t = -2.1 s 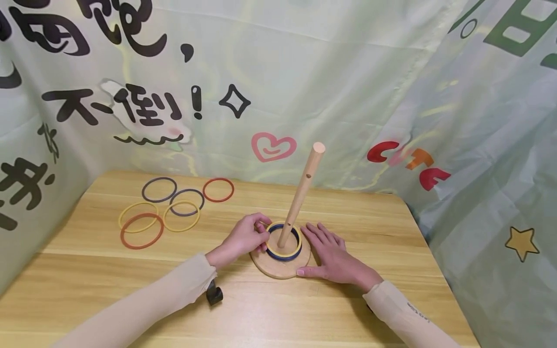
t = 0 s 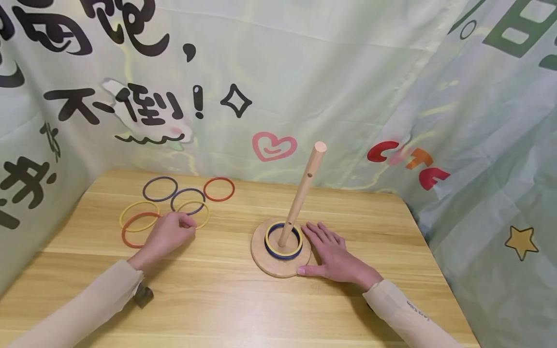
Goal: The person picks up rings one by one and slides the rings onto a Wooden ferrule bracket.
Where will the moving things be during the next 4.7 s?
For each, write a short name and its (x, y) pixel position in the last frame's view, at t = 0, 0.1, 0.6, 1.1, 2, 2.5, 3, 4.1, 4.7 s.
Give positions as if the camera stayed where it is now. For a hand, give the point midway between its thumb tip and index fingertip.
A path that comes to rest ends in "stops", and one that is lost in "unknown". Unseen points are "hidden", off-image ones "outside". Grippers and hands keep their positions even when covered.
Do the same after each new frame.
yellow plastic ring: (191, 215) (192, 216) (196, 218) (219, 232) (269, 196) (308, 160) (316, 171) (294, 214) (286, 232)
left hand: (197, 231) (197, 231) (206, 229) (220, 222) (254, 181) (287, 146) (301, 157) (283, 203) (278, 223)

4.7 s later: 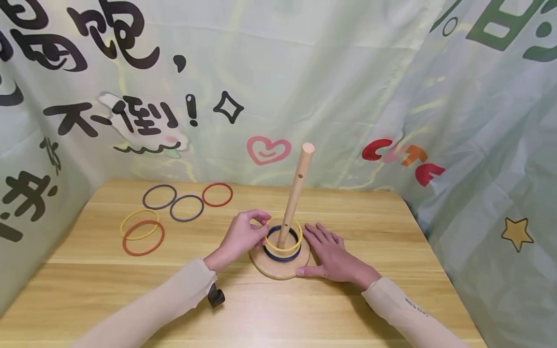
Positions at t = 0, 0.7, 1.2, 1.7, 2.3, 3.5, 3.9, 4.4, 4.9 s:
red plastic ring: (144, 238) (144, 238) (144, 238) (144, 238) (144, 238) (170, 238) (187, 238) (212, 230) (246, 198)
left hand: (274, 225) (274, 231) (266, 231) (229, 233) (172, 238) (179, 252) (194, 240) (205, 219) (232, 186)

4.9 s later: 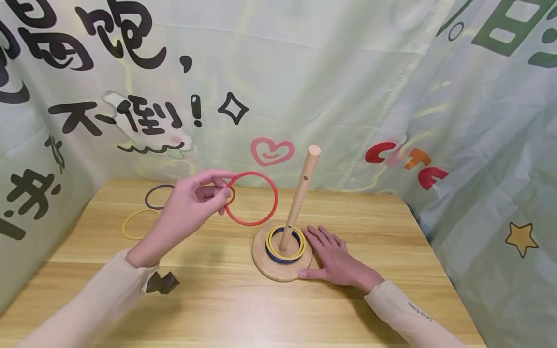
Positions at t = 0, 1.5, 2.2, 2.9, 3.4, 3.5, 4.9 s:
red plastic ring: (252, 199) (303, 166) (293, 208) (289, 235) (286, 238) stops
left hand: (237, 187) (287, 157) (282, 199) (279, 226) (279, 229) (278, 229) (226, 209)

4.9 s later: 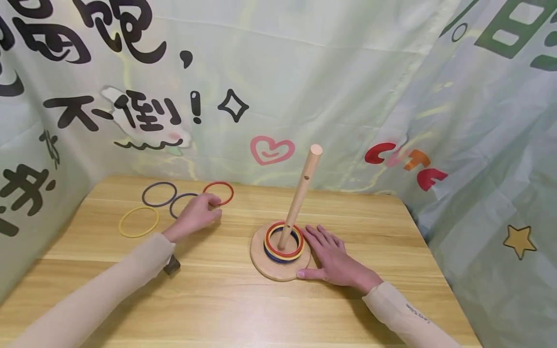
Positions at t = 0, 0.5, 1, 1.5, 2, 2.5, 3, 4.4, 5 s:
red plastic ring: (218, 193) (221, 197) (233, 205) (238, 222) (257, 222) (287, 175) (316, 163) (287, 234) (286, 238)
left hand: (225, 207) (228, 210) (240, 215) (243, 212) (252, 204) (272, 160) (301, 151) (279, 226) (277, 231)

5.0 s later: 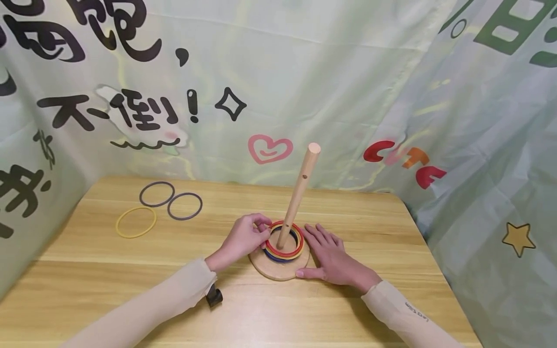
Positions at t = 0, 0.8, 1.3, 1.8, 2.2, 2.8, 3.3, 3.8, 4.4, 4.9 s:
blue plastic ring: (184, 206) (184, 206) (184, 207) (191, 216) (210, 225) (251, 238) (296, 181) (303, 165) (290, 205) (284, 233)
left hand: (275, 230) (210, 221) (189, 223) (198, 231) (215, 230) (246, 217) (288, 156) (295, 148) (281, 192) (278, 221)

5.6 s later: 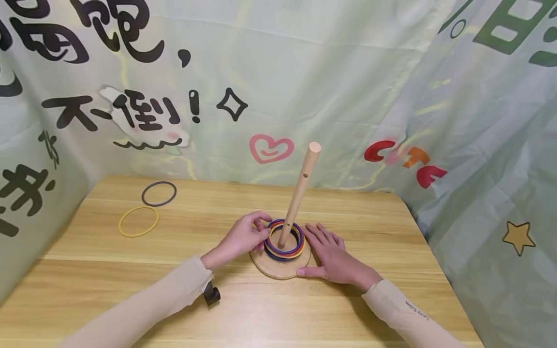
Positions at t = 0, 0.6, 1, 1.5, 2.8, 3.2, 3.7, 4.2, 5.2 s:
yellow plastic ring: (138, 220) (138, 220) (138, 220) (138, 220) (191, 232) (213, 226) (256, 199) (302, 158) (300, 204)
left hand: (276, 228) (230, 229) (193, 229) (153, 230) (187, 222) (206, 211) (246, 179) (288, 136) (293, 187)

